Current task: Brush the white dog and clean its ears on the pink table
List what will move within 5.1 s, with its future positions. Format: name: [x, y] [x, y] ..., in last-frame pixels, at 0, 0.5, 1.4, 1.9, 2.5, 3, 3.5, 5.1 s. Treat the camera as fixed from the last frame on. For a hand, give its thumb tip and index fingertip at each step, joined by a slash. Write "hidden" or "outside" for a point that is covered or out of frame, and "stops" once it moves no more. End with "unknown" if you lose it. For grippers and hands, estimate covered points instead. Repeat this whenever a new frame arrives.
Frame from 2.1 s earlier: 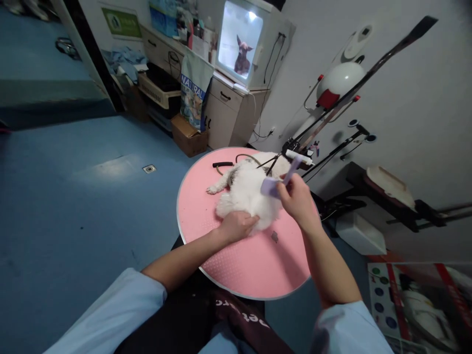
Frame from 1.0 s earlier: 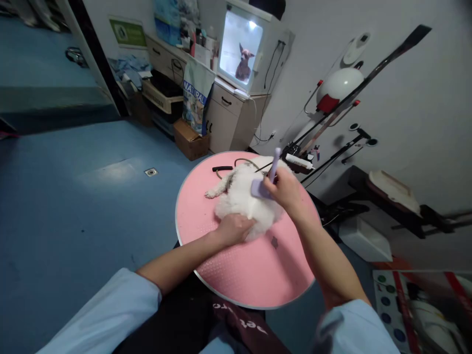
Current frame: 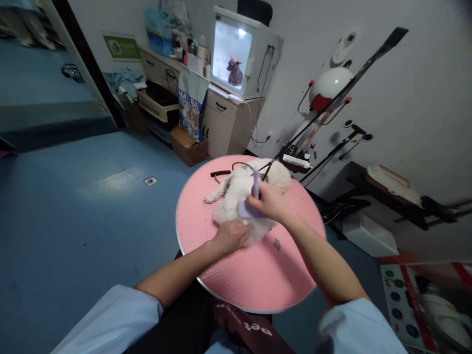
lavender slicker brush: [251, 201] [263, 189] [258, 198] [274, 230] [265, 245] [268, 245] hidden [267, 267]
left hand: [248, 230]/[251, 228] [250, 229]/[253, 227] [249, 230]/[253, 227] [251, 204]/[253, 202] [255, 217]/[257, 216] [269, 220]/[268, 217] [255, 214]/[254, 211] [254, 219]/[245, 194]
right hand: [258, 185]/[262, 186] [265, 182]/[268, 184] [267, 182]/[269, 183] [267, 212]/[264, 207] [264, 224]/[261, 217] [268, 224]/[265, 223] unknown

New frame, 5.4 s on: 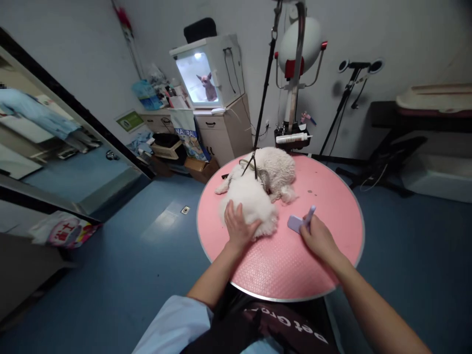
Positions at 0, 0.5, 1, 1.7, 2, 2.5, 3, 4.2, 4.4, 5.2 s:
lavender slicker brush: [300, 222] [263, 184] [265, 171] [252, 166] [254, 166] [250, 165] [245, 181] [272, 184] [278, 176] [272, 175]
left hand: [258, 219]/[241, 204] [259, 224]/[257, 230] [263, 226]/[257, 232] [253, 228]/[255, 225] [251, 228]/[255, 223] [249, 228]/[254, 223] [249, 228]/[253, 224] [249, 217]/[246, 205] [251, 218]/[248, 204] [257, 222]/[259, 222]
right hand: [304, 223]/[305, 219] [268, 180]/[266, 172] [262, 175]/[262, 171] [251, 172]/[252, 170] [251, 173]/[253, 172] [247, 173]/[250, 171] [245, 178]/[247, 177] [271, 180]/[274, 178] [276, 177]/[280, 176] [273, 170]/[276, 170]

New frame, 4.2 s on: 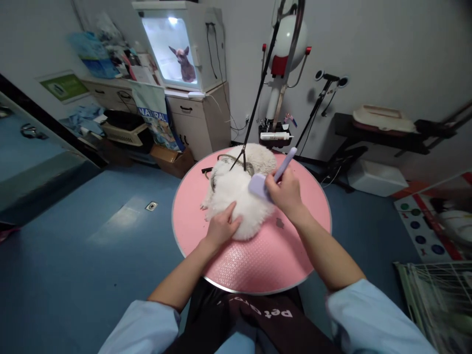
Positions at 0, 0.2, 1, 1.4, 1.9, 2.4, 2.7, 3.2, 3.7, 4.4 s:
lavender slicker brush: [266, 182] [272, 174] [267, 172] [256, 182] [269, 183] [273, 184] [274, 173] [257, 182] [254, 180] [251, 188]
left hand: [239, 216]/[235, 203] [241, 217]/[237, 202] [249, 220]/[250, 221] [248, 222]/[249, 225] [241, 222]/[243, 223] [248, 219]/[249, 221] [247, 220]/[249, 222] [246, 217]/[247, 220] [243, 217]/[248, 218] [248, 219]/[252, 218]
right hand: [265, 178]/[268, 176] [270, 175]/[274, 175] [267, 168]/[270, 168] [260, 168]/[262, 167] [268, 174]/[271, 174] [276, 177]/[279, 177] [272, 174]/[276, 174] [253, 176]/[258, 176] [254, 169]/[258, 168] [259, 169]/[261, 168]

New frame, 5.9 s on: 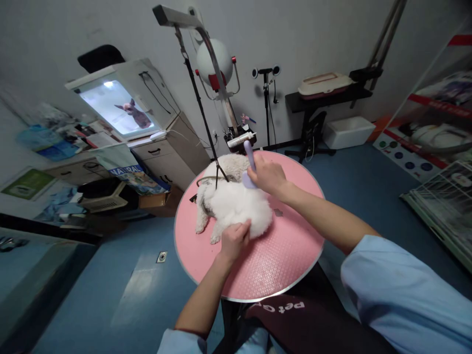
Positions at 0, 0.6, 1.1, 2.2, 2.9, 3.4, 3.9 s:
lavender slicker brush: [250, 170] [258, 166] [250, 174] [282, 194] [278, 200] [266, 168] [247, 186]
left hand: [245, 227]/[250, 221] [247, 229]/[253, 225] [244, 231]/[250, 228] [245, 208]/[245, 208] [239, 213]/[240, 211] [244, 223]/[246, 223] [246, 223]/[249, 223]
right hand: [248, 173]/[252, 167] [253, 170]/[257, 165] [249, 177]/[252, 172] [281, 185]/[284, 186] [274, 198]/[276, 195] [261, 178]/[264, 174] [249, 188]/[251, 182]

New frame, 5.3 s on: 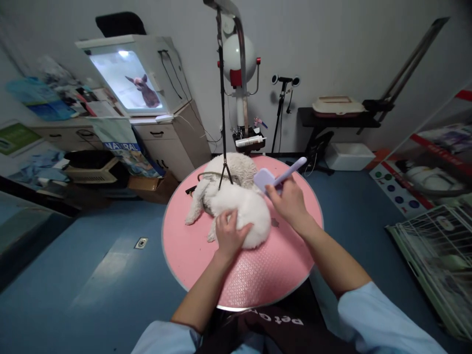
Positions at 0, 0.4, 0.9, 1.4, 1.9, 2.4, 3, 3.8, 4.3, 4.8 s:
lavender slicker brush: [273, 179] [254, 197] [252, 197] [248, 189] [240, 188] [250, 181] [262, 174] [267, 184] [260, 195] [263, 176]
left hand: [250, 222]/[237, 209] [249, 223]/[237, 210] [248, 223]/[236, 211] [245, 218]/[233, 208] [243, 214]/[220, 199] [250, 211]/[237, 198] [256, 210]/[242, 197] [256, 211]/[245, 203] [249, 208]/[246, 208] [249, 209]/[248, 202]
right hand: [263, 190]/[269, 187] [258, 197]/[261, 193] [255, 194]/[259, 187] [251, 187]/[255, 180] [242, 184]/[244, 177] unknown

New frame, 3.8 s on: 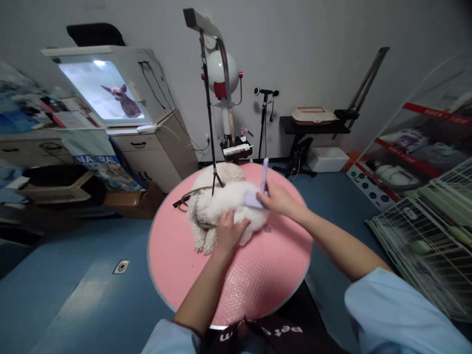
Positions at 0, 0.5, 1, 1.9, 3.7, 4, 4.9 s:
lavender slicker brush: [257, 194] [252, 205] [253, 186] [242, 192] [288, 209] [257, 214] [250, 195]
left hand: [248, 221]/[237, 213] [242, 218]/[238, 218] [242, 220]/[239, 212] [243, 219]/[238, 208] [239, 212]/[239, 217] [237, 209]/[238, 213] [233, 200]/[235, 204]
right hand: [261, 194]/[263, 188] [260, 191]/[263, 186] [254, 189]/[257, 184] [246, 192]/[248, 185] [294, 202]/[289, 207] [265, 210]/[267, 204] [257, 195]/[259, 190]

